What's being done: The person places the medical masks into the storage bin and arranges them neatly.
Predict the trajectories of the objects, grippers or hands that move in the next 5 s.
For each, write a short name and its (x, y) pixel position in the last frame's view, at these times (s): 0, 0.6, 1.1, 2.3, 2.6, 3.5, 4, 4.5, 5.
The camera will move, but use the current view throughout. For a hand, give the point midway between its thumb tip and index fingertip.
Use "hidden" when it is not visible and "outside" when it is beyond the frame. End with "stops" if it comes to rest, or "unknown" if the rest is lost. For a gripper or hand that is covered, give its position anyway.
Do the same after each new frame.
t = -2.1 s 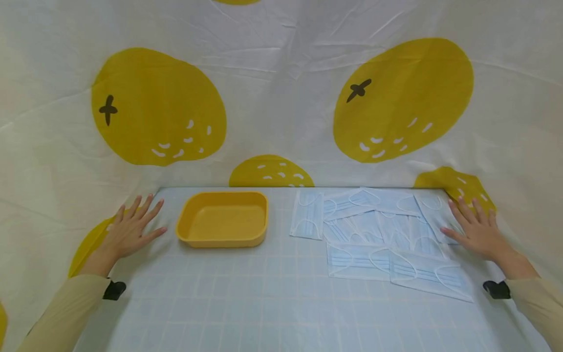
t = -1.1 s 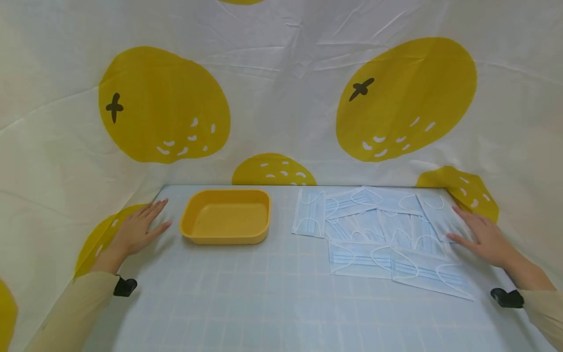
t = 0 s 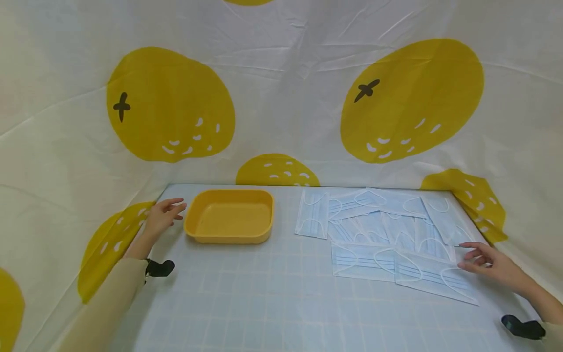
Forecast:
light blue medical mask: (435, 278) (435, 278) (435, 278) (438, 273) (439, 273) (434, 266) (421, 257) (404, 249) (389, 245)
right hand: (465, 259) (463, 265) (466, 269) (473, 265) (473, 261) (471, 255) (457, 247) (439, 238) (421, 232)

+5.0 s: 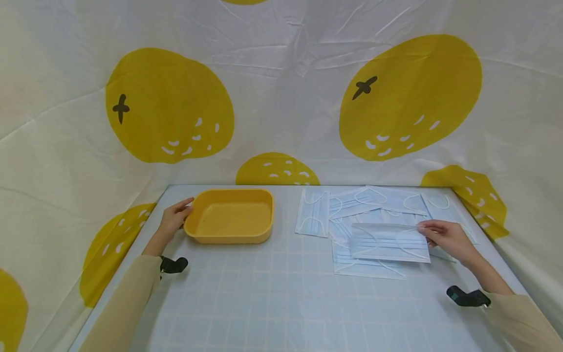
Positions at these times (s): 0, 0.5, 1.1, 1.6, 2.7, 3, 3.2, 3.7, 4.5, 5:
light blue medical mask: (390, 242) (371, 238) (352, 231) (336, 227) (297, 219) (283, 215) (275, 214) (260, 211) (239, 208) (234, 208)
right hand: (422, 229) (401, 224) (379, 217) (364, 212) (325, 204) (311, 201) (303, 200) (287, 197) (265, 194) (258, 193)

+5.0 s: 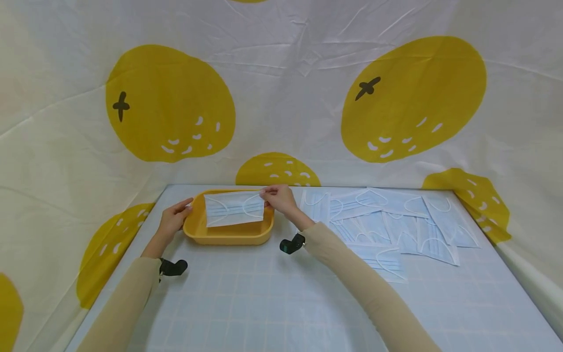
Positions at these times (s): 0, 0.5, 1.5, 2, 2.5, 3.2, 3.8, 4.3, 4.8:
right hand: (258, 194) (253, 194) (252, 199) (254, 201) (256, 204) (256, 202) (253, 197) (253, 190) (266, 182)

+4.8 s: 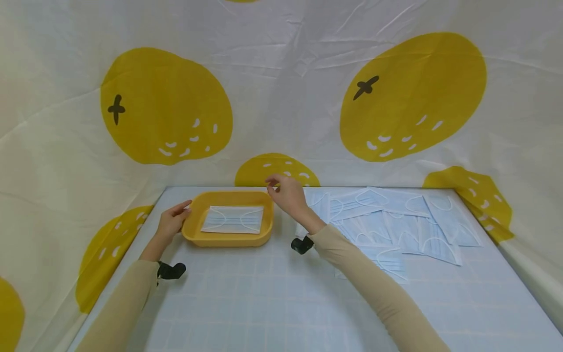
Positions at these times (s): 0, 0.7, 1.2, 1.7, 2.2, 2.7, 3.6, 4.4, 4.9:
light blue medical mask: (318, 207) (318, 207) (318, 207) (318, 207) (318, 207) (312, 214) (308, 215) (312, 215) (312, 212)
right hand: (265, 184) (297, 185) (315, 184) (319, 187) (316, 194) (314, 196) (316, 195) (322, 192) (326, 191)

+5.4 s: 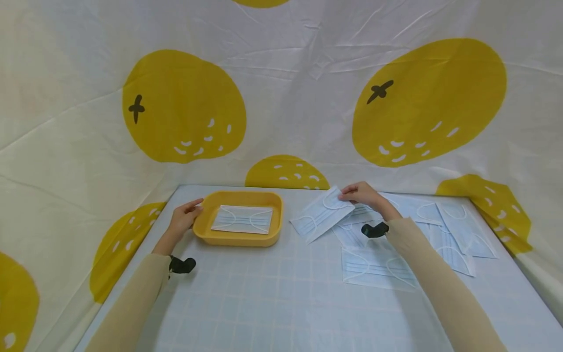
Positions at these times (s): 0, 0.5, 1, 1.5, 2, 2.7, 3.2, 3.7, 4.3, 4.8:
light blue medical mask: (322, 215) (323, 215) (323, 208) (306, 210) (289, 209) (271, 208) (258, 209) (249, 207) (243, 209) (240, 209)
right hand: (340, 197) (344, 197) (345, 191) (330, 194) (314, 194) (295, 194) (282, 196) (272, 195) (266, 197) (262, 198)

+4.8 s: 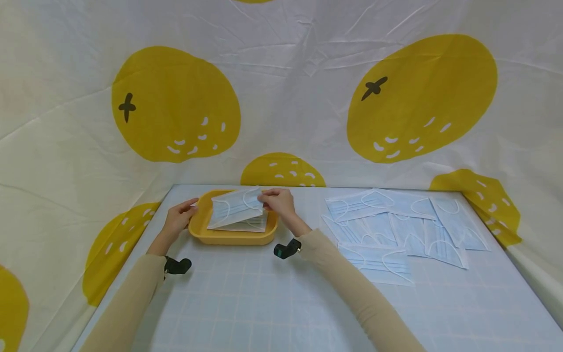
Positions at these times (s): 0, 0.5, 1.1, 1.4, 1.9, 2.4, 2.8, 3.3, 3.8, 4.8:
light blue medical mask: (236, 208) (235, 211) (233, 210) (232, 211) (232, 215) (233, 217) (234, 219) stops
right hand: (258, 196) (255, 200) (253, 200) (253, 202) (252, 206) (254, 210) (258, 207) (258, 204) (261, 201) (279, 205)

